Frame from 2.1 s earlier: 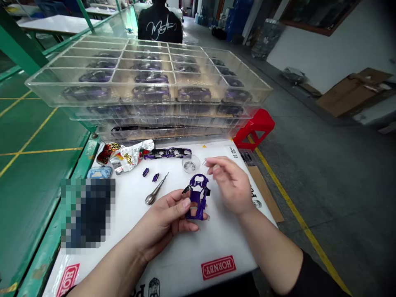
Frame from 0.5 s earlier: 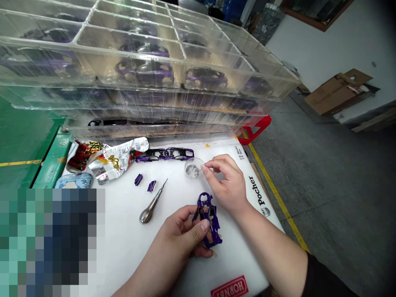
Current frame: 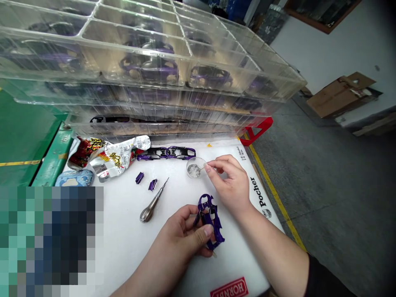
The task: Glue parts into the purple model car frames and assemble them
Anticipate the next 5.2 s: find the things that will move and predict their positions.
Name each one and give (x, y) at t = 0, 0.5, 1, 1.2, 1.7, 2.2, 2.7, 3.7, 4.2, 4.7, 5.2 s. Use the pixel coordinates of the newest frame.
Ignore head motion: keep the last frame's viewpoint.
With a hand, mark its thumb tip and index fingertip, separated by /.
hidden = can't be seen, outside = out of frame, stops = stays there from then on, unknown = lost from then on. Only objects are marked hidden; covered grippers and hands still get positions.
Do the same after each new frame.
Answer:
purple model car body: (210, 221) (206, 215) (200, 209) stops
thin glue applicator stick: (204, 167) (206, 167) (206, 166) (207, 167) (208, 167) (213, 167) (214, 186) (209, 190) stops
left hand: (216, 223)/(211, 218) (212, 220)/(209, 215) (205, 211)/(201, 210) (203, 210)/(200, 210) (204, 209)/(200, 208) (205, 210)/(200, 211) (203, 210)/(201, 206) stops
right hand: (207, 166)/(205, 165) (210, 165)/(209, 165) (211, 165)/(211, 165) (212, 165)/(211, 165) (212, 163)/(213, 165) (221, 162)/(220, 162) (219, 181)/(220, 183) (210, 185)/(212, 187) stops

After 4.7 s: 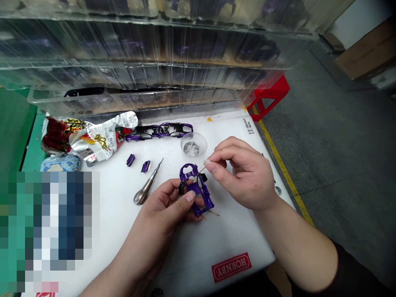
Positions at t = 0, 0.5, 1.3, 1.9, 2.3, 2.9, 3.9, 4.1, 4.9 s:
thin glue applicator stick: (204, 168) (203, 168) (205, 168) (199, 146) (201, 145) (206, 144) (187, 183) stops
left hand: (199, 189)/(198, 184) (199, 189)/(198, 184) (199, 188)/(198, 184) (199, 189)/(198, 189) (201, 190)/(200, 188) (203, 194)/(202, 191) (207, 200)/(201, 192) (208, 200)/(202, 191) (207, 197)/(202, 190)
right hand: (207, 164)/(209, 166) (206, 165)/(207, 166) (209, 162)/(210, 165) (203, 143)/(202, 144) (207, 140)/(208, 142) (216, 138)/(217, 139) (198, 174)/(198, 176) stops

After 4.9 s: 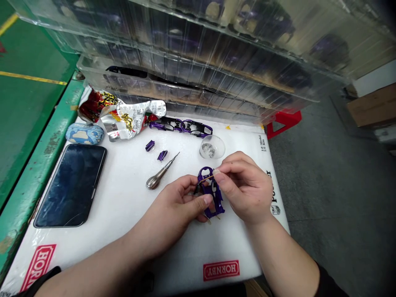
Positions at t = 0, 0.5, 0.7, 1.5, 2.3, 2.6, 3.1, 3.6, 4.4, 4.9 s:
purple model car body: (210, 191) (210, 192) (210, 191) (214, 195) (216, 197) (219, 198) (225, 214) (224, 205) (211, 183) (197, 173)
thin glue applicator stick: (208, 177) (210, 177) (216, 173) (226, 144) (229, 142) (234, 140) (232, 144) stops
left hand: (222, 196)/(212, 190) (222, 194)/(212, 191) (222, 195)/(212, 191) (225, 200)/(214, 190) (229, 206)/(214, 190) (233, 208)/(216, 188) (241, 225)/(229, 200) (226, 208)/(213, 187) (214, 194)/(205, 173) (200, 186)/(187, 161)
right hand: (215, 172)/(216, 175) (216, 172)/(218, 173) (224, 169)/(225, 171) (230, 142)/(227, 143) (233, 141)/(229, 142) (245, 140)/(241, 138) (230, 181)/(225, 186) (234, 178)/(230, 184) (226, 180)/(222, 185) (220, 208)/(215, 214)

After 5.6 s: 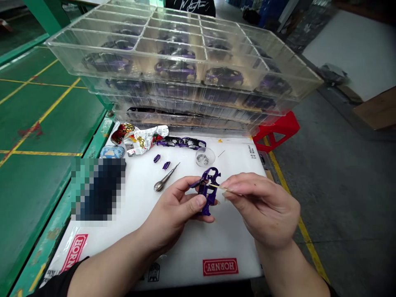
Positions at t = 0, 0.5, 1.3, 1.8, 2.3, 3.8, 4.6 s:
purple model car body: (207, 191) (209, 194) (209, 195) (209, 196) (209, 197) (209, 200) (206, 200)
left hand: (210, 198)/(207, 185) (211, 196)/(214, 190) (200, 184)/(212, 185) (200, 185)/(210, 186) (200, 186)/(210, 187) (210, 196)/(209, 193) (211, 194)/(206, 194)
right hand: (223, 194)/(230, 192) (219, 188)/(221, 188) (219, 188)/(222, 186) (217, 184)/(217, 184) (219, 185)/(218, 185) (218, 187)/(216, 185) (213, 188)/(213, 187)

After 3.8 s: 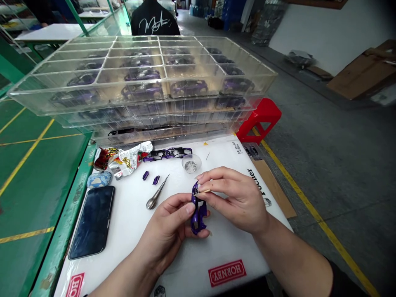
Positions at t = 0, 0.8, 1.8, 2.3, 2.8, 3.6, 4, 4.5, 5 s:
purple model car body: (198, 208) (195, 209) (187, 198) (193, 200) (194, 201) (196, 205) (196, 207) (195, 209) (195, 206)
wooden toothpick: (204, 191) (201, 193) (215, 181) (217, 181) (217, 183) (218, 185) (219, 184) (215, 186) (214, 184)
left hand: (197, 204)/(198, 201) (198, 203)/(197, 202) (187, 209)/(185, 187) (191, 208)/(192, 189) (192, 210)/(195, 191) (193, 212)/(197, 195) (193, 216)/(199, 194) (190, 219)/(194, 198) (192, 216)/(195, 195)
right hand: (201, 194)/(198, 193) (198, 196)/(196, 196) (209, 185)/(213, 184) (213, 181)/(212, 177) (211, 183)/(208, 181) (212, 187)/(208, 187) (212, 187)/(210, 187) (209, 187)/(208, 187) (208, 184)/(207, 183)

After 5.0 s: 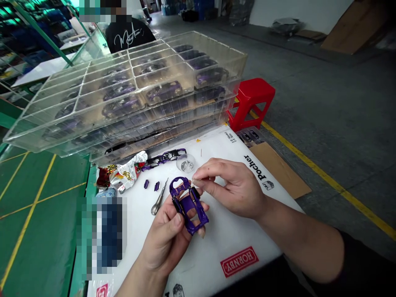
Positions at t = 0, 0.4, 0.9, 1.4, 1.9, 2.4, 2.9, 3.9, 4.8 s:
purple model car body: (188, 205) (170, 191) (186, 196) (183, 189) (186, 192) (188, 194) (189, 194) (185, 191) (185, 189)
wooden toothpick: (196, 181) (200, 191) (208, 212) stops
left hand: (186, 216)/(188, 194) (171, 201)/(168, 180) (189, 206)/(178, 185) (173, 194)/(172, 189) (183, 207)/(183, 210) (186, 210)/(186, 210) (188, 214)/(188, 209) (177, 204)/(176, 195) (173, 194)/(175, 201)
right hand: (196, 182)/(192, 181) (197, 188)/(193, 185) (195, 174)/(194, 178) (194, 183)/(190, 175) (191, 182)/(193, 177) (193, 183)/(195, 179) (194, 184)/(197, 182) (194, 180)/(183, 171) (193, 184)/(184, 167)

